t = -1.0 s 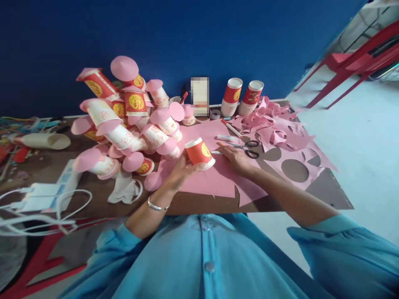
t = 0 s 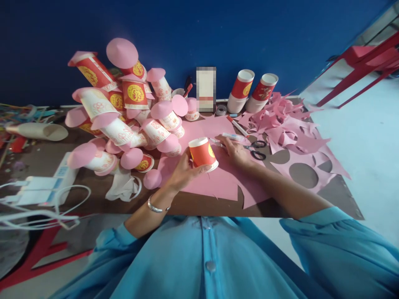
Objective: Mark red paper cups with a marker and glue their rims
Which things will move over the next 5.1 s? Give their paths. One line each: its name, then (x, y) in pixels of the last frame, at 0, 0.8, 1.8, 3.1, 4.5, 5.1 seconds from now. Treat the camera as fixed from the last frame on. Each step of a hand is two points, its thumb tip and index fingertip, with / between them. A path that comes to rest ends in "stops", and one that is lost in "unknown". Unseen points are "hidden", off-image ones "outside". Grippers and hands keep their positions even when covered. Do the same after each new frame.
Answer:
white glue tube with blue label: (234, 137) (234, 137) hidden (232, 135) (185, 161) (197, 173)
left hand: (213, 165)/(203, 149) (213, 164)/(199, 151) (211, 165)/(202, 147) (189, 167)/(187, 158) (179, 162)/(181, 162) (203, 177)/(200, 170)
right hand: (219, 148)/(214, 139) (220, 143)/(212, 135) (217, 145)/(212, 142) (235, 136)/(232, 133) (230, 151)/(229, 149) (211, 175)/(210, 164)

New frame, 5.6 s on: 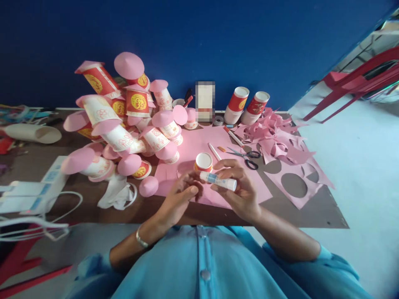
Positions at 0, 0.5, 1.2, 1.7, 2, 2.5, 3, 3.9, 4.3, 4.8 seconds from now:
white glue tube with blue label: (218, 181) (203, 183) (202, 181) (203, 182) (203, 183) (203, 182) (206, 184) (228, 139) (218, 144) (223, 135)
left hand: (199, 186)/(200, 179) (199, 182)/(195, 181) (202, 184)/(197, 180) (204, 184)/(200, 180) (205, 186)/(200, 181) (205, 185)/(202, 180) (206, 187)/(202, 179) (207, 166)/(203, 151) stops
right hand: (211, 184)/(216, 180) (212, 193)/(209, 175) (213, 182)/(206, 188) (213, 188)/(209, 199) (214, 192)/(210, 191) (214, 190)/(210, 186) (212, 191)/(212, 181) (217, 140)/(222, 142) (210, 143)/(215, 146) (215, 135)/(215, 132)

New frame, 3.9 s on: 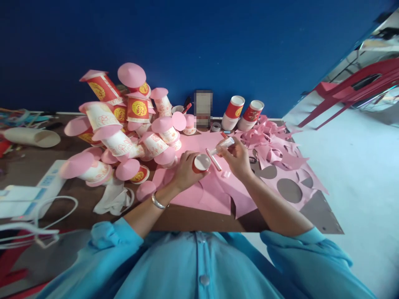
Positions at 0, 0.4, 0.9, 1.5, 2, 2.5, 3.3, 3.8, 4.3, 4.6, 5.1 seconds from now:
white glue tube with blue label: (224, 145) (215, 150) (221, 141) (225, 133) (230, 125) (222, 149) (219, 152) (220, 156) (219, 157) (220, 158) (218, 162)
right hand: (214, 146)/(219, 148) (207, 149)/(213, 151) (212, 141)/(212, 138) (206, 125)/(203, 123) (223, 125)/(224, 123) (214, 149)/(217, 150) (212, 153)/(216, 154) (212, 155)/(216, 157) (212, 157)/(215, 158) (212, 159)/(215, 158) (210, 163)/(212, 162)

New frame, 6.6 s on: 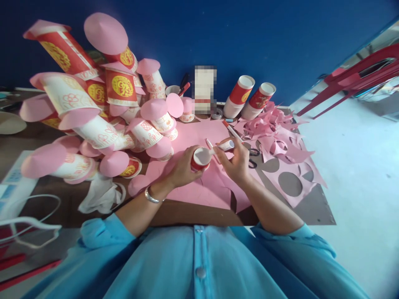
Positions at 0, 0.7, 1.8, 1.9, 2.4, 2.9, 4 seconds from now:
white glue tube with blue label: (223, 147) (225, 147) (226, 141) (227, 140) (228, 138) (226, 138) (224, 139)
right hand: (215, 147)/(221, 148) (215, 147)/(221, 149) (215, 140)/(225, 147) stops

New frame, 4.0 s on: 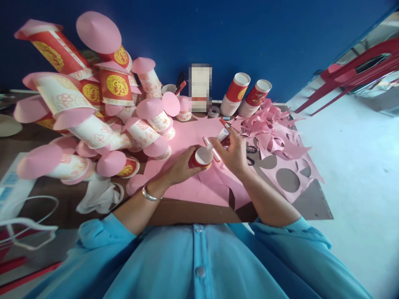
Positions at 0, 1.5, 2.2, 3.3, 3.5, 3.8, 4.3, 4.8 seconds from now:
white glue tube with blue label: (221, 137) (222, 137) (218, 140) (215, 138) (216, 137) (220, 136) (214, 140) (212, 141)
left hand: (207, 166)/(203, 149) (207, 168)/(202, 148) (207, 168)/(205, 151) (207, 170)/(207, 153) (208, 173)/(208, 154) (208, 177)/(203, 150) (209, 173)/(206, 154) (212, 172)/(207, 151)
right hand: (209, 136)/(220, 141) (210, 138)/(219, 142) (207, 141)/(215, 145) (204, 140)/(214, 145) (205, 139)/(216, 143) (207, 139)/(217, 142) (204, 141)/(213, 145) (201, 143)/(210, 146)

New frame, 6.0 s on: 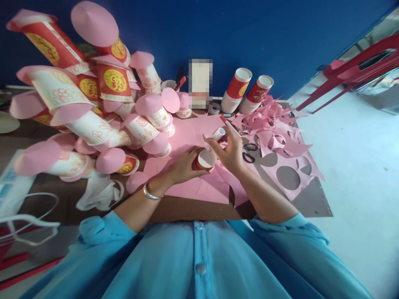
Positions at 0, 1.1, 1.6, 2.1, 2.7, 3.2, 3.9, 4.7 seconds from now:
red paper cup with gold emblem: (204, 160) (199, 158) (201, 175) stops
white glue tube with blue label: (218, 135) (223, 136) (215, 156) (205, 169) (207, 170) (208, 172) stops
left hand: (209, 171)/(206, 150) (208, 171)/(194, 144) (214, 174)/(202, 146) (207, 174)/(204, 167) (198, 174)/(202, 155) (206, 173)/(203, 159) (212, 191)/(207, 162) (203, 165)/(205, 158)
right hand: (205, 136)/(215, 140) (223, 129)/(225, 133) (227, 142)/(222, 151) (215, 161)/(212, 165) (214, 160)/(208, 165) (213, 161)/(210, 169) (216, 164)/(208, 168) (213, 163)/(211, 170)

